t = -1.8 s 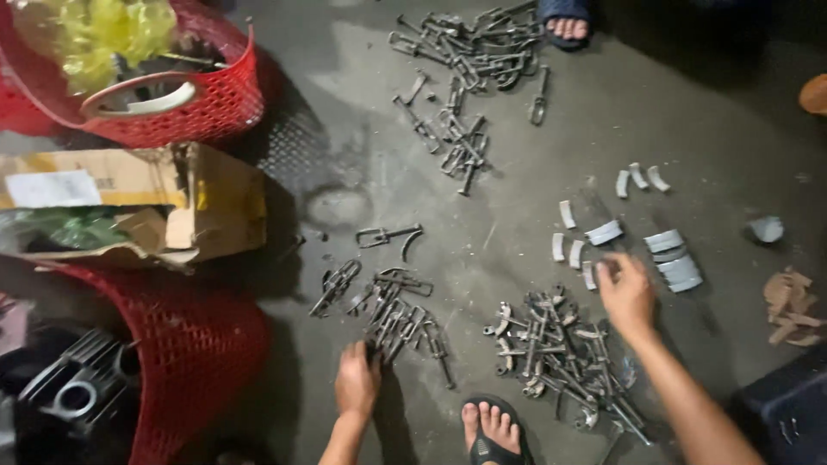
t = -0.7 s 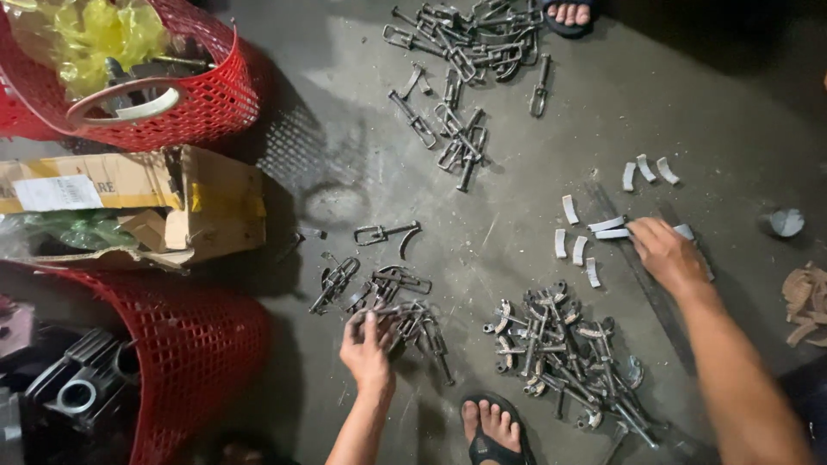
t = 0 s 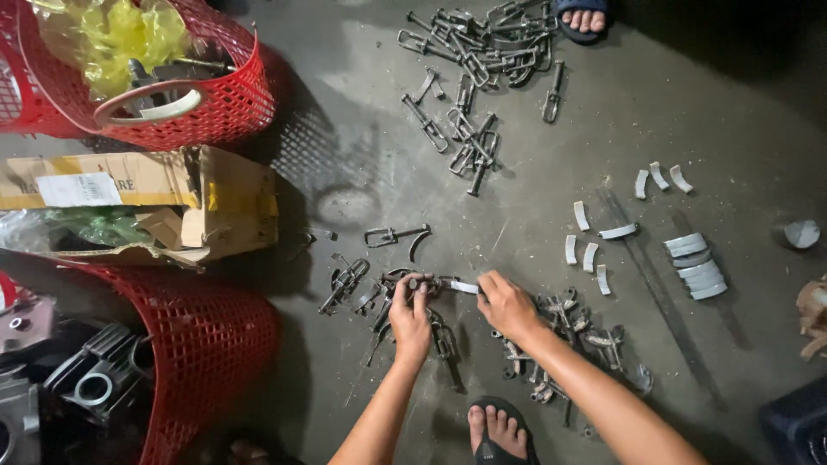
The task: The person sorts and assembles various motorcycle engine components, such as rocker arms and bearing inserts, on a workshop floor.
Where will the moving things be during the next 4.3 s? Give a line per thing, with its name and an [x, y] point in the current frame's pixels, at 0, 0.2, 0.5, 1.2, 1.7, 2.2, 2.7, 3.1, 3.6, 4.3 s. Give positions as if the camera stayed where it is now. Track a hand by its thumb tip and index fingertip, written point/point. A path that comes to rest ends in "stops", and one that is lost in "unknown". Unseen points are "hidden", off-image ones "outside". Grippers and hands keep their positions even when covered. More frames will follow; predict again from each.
steel loop clamp with bolt: [426, 284] [427, 284] [431, 283] [439, 286] [438, 286] [437, 288] [438, 288] [437, 288] [439, 284] [444, 281]
curved light gray insert: [602, 279] [602, 279] [602, 279] [599, 279] [531, 272] [467, 296] [459, 286] [455, 285] [457, 285] hidden
dark curved steel strip: [416, 244] [416, 244] [416, 244] [416, 244] [416, 244] [416, 244] [416, 244] [414, 242] [485, 275] [462, 282]
steel loop clamp with bolt: [394, 235] [394, 235] [394, 235] [394, 235] [394, 235] [394, 235] [394, 235] [392, 233] [434, 235] [434, 235]
left hand: [422, 285]/[422, 277] [426, 285]/[425, 278] [430, 287]/[428, 275] [436, 291]/[436, 277] [437, 292]/[437, 279] [435, 293]/[435, 279] [436, 293]/[436, 279] [437, 294]/[436, 280] [438, 289]/[437, 275] [443, 283]/[442, 272]
right hand: [481, 296]/[484, 285] [476, 296]/[480, 286] [471, 299]/[472, 283] [598, 296]/[616, 293] [541, 293]/[540, 292] [476, 294]/[475, 304] [468, 281]/[475, 293] [429, 251]/[414, 241] [486, 281]/[493, 273] [471, 294]/[470, 273]

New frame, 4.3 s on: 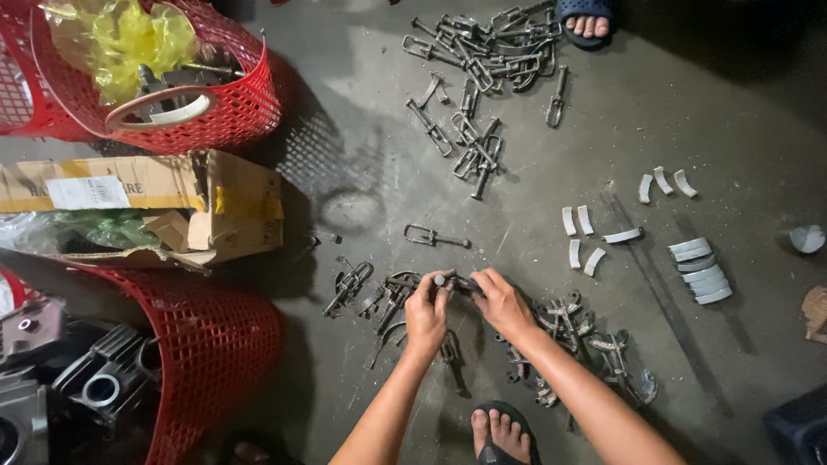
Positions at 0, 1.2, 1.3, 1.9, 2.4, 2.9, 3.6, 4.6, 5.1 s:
steel loop clamp with bolt: [448, 282] [455, 280] [456, 279] [459, 287] [437, 363] outside outside outside outside
curved silver metal shoe: [464, 284] hidden hidden [445, 278] [416, 353] outside outside outside outside
curved light gray insert: hidden hidden hidden hidden [408, 364] [366, 461] outside outside outside
dark curved steel strip: [467, 283] hidden hidden hidden [400, 362] hidden hidden hidden hidden
left hand: [447, 284]/[446, 273] [452, 305]/[446, 260] [466, 302]/[430, 259] [458, 291]/[422, 267] [417, 369]/[398, 326] outside outside outside outside
right hand: [475, 295]/[474, 274] [459, 287]/[454, 272] [461, 286]/[455, 272] [472, 296]/[473, 282] [470, 368]/[469, 351] outside outside outside outside

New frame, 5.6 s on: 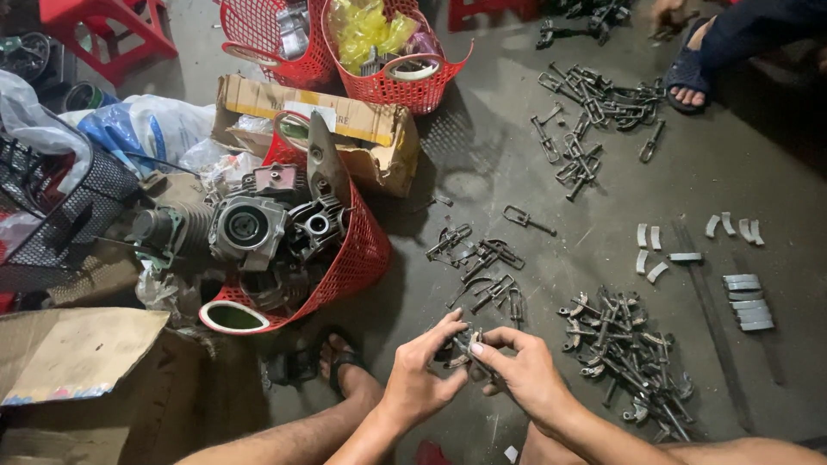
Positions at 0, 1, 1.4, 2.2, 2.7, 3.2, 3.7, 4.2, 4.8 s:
steel loop clamp with bolt: [479, 360] [480, 357] [479, 358] [472, 349] [466, 342] [461, 335] stops
curved silver metal shoe: [473, 344] [475, 341] [475, 341] [461, 327] [449, 317] [444, 312] stops
curved light gray insert: [469, 342] [472, 340] [471, 340] [457, 326] [445, 316] [440, 311] stops
dark curved steel strip: hidden hidden hidden [447, 329] [437, 326] stops
left hand: [460, 366]/[460, 323] [461, 368]/[461, 321] [461, 369]/[461, 322] [452, 356]/[449, 309] [442, 343]/[436, 298] [439, 336]/[431, 293] stops
right hand: [477, 346]/[473, 349] [478, 346]/[476, 346] [478, 348]/[476, 346] [474, 377]/[480, 340] [478, 375]/[488, 344] [486, 351]/[491, 350] [488, 346]/[491, 344] [486, 349]/[493, 338] [494, 341]/[494, 358]

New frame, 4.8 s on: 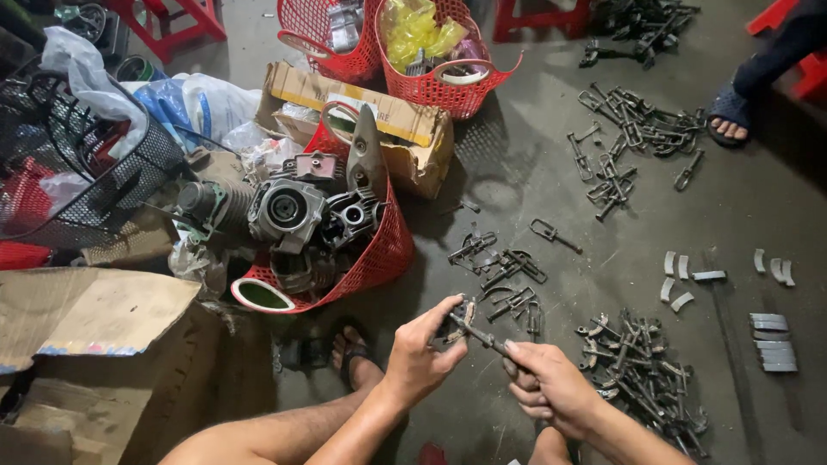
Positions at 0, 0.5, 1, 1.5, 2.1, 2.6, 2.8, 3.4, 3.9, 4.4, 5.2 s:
steel loop clamp with bolt: [485, 337] [488, 351] [494, 356] [477, 315] [473, 313] [474, 324] [475, 329] [481, 352] [479, 337] stops
curved silver metal shoe: [469, 314] [483, 336] [489, 339] [456, 303] [448, 308] [450, 317] [449, 321] [462, 344] [457, 331] [454, 326] [458, 324]
curved light gray insert: [465, 313] [479, 333] [485, 336] [452, 301] [444, 307] [446, 316] [446, 320] [450, 325] [454, 330] [450, 325] [455, 323]
dark curved steel strip: [456, 322] [453, 316] [450, 309] [447, 303] [438, 308] [439, 319] [438, 323] [442, 328] [446, 332] [444, 328] [450, 327]
steel loop clamp with bolt: [534, 320] [534, 320] [534, 320] [534, 320] [553, 309] [516, 315] [496, 311] [520, 336] [519, 326] [519, 311] [517, 325]
left hand: [459, 341]/[455, 295] [472, 363]/[476, 316] [476, 364]/[487, 319] [460, 322]/[456, 280] [452, 324]/[443, 284] [455, 335]/[453, 310] [460, 344]/[460, 320] [471, 369]/[486, 359] [475, 357]/[478, 332] [461, 335]/[455, 303] [456, 338]/[455, 296]
right hand: [512, 349]/[511, 366] [493, 379]/[507, 379] [493, 401]/[497, 399] [519, 303]/[539, 299] [547, 315]/[564, 305] [517, 319]/[523, 317] [491, 328]/[512, 316] [497, 348]/[518, 337] [514, 330]/[523, 333] [524, 305]/[518, 322] [523, 313]/[514, 340]

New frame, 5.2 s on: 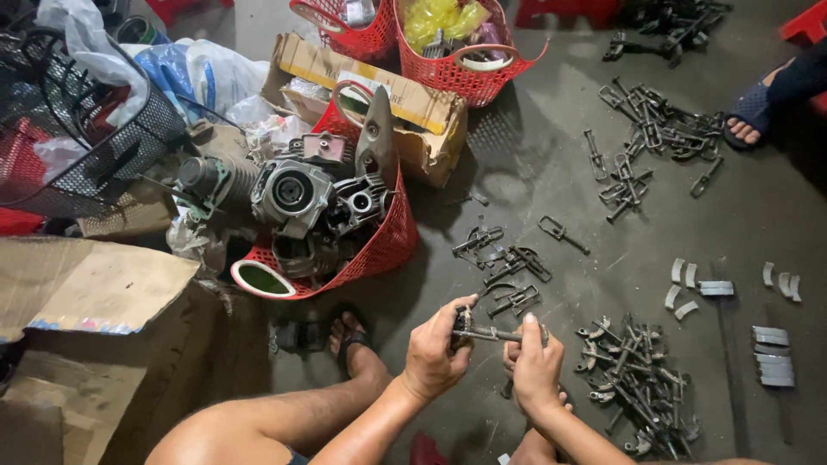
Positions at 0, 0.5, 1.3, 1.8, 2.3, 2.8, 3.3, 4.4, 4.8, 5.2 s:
steel loop clamp with bolt: [488, 333] [485, 326] [488, 332] [487, 350] [494, 357] [624, 321] [633, 376] hidden hidden hidden
curved silver metal shoe: [467, 324] [463, 314] [470, 319] [469, 338] [476, 348] hidden hidden hidden hidden hidden
steel loop clamp with bolt: [541, 338] [523, 341] [550, 353] [553, 368] [556, 369] hidden hidden [538, 322] stops
steel loop clamp with bolt: hidden hidden hidden hidden hidden hidden [527, 284] [513, 258] [533, 265] [553, 252]
curved silver metal shoe: hidden hidden hidden hidden hidden hidden [705, 273] [705, 273] [705, 273] [663, 277]
left hand: [465, 340]/[468, 298] [457, 333]/[462, 281] [462, 350]/[441, 256] [475, 369]/[458, 278] [464, 363]/[463, 283] [434, 375]/[441, 315] [434, 337]/[437, 319] [502, 263]/[501, 258] [523, 270]/[521, 265] [543, 255]/[539, 253]
right hand: [532, 317]/[521, 344] [533, 318]/[519, 337] [522, 349]/[517, 360] [526, 369]/[523, 359] [526, 372]/[523, 361] [621, 328]/[636, 327] [645, 390]/[649, 389] [711, 310]/[732, 301] [705, 297]/[718, 285] [667, 297]/[675, 291]

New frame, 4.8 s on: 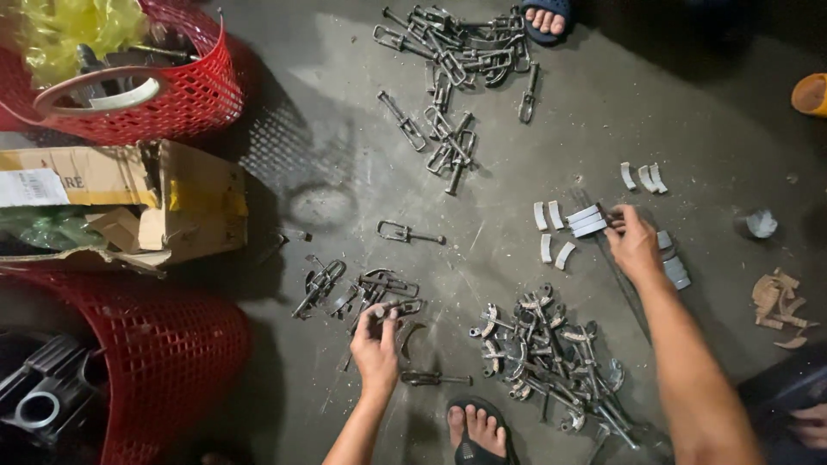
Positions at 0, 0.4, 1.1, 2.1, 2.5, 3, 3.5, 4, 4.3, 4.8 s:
steel loop clamp with bolt: [397, 309] [415, 276] [418, 269] [427, 272] [428, 270] [424, 270] [424, 268] [425, 271] [428, 273] [433, 272]
curved silver metal shoe: [591, 229] [551, 251] [457, 272] [450, 271] [450, 271] [444, 269] [450, 269] [445, 269] [446, 271] [449, 276]
curved light gray insert: [565, 254] [565, 254] [565, 254] [565, 254] [565, 253] [458, 274] [449, 277] [452, 272] [448, 273] [449, 279]
left hand: [391, 315]/[388, 307] [409, 280]/[406, 277] [420, 269]/[412, 272] [425, 275]/[416, 274] [427, 273]/[418, 270] [426, 271]/[417, 272] [425, 271]/[418, 270] [426, 275]/[420, 270] [427, 276]/[421, 268] [428, 280]/[416, 274]
right hand: [608, 230]/[616, 211] [567, 264]/[572, 254] [474, 283]/[483, 273] [554, 268]/[573, 270] [555, 265]/[566, 270] [469, 281]/[465, 288] [460, 281]/[459, 288] [463, 272]/[457, 282] [456, 269]/[452, 281] [377, 355]/[365, 326]

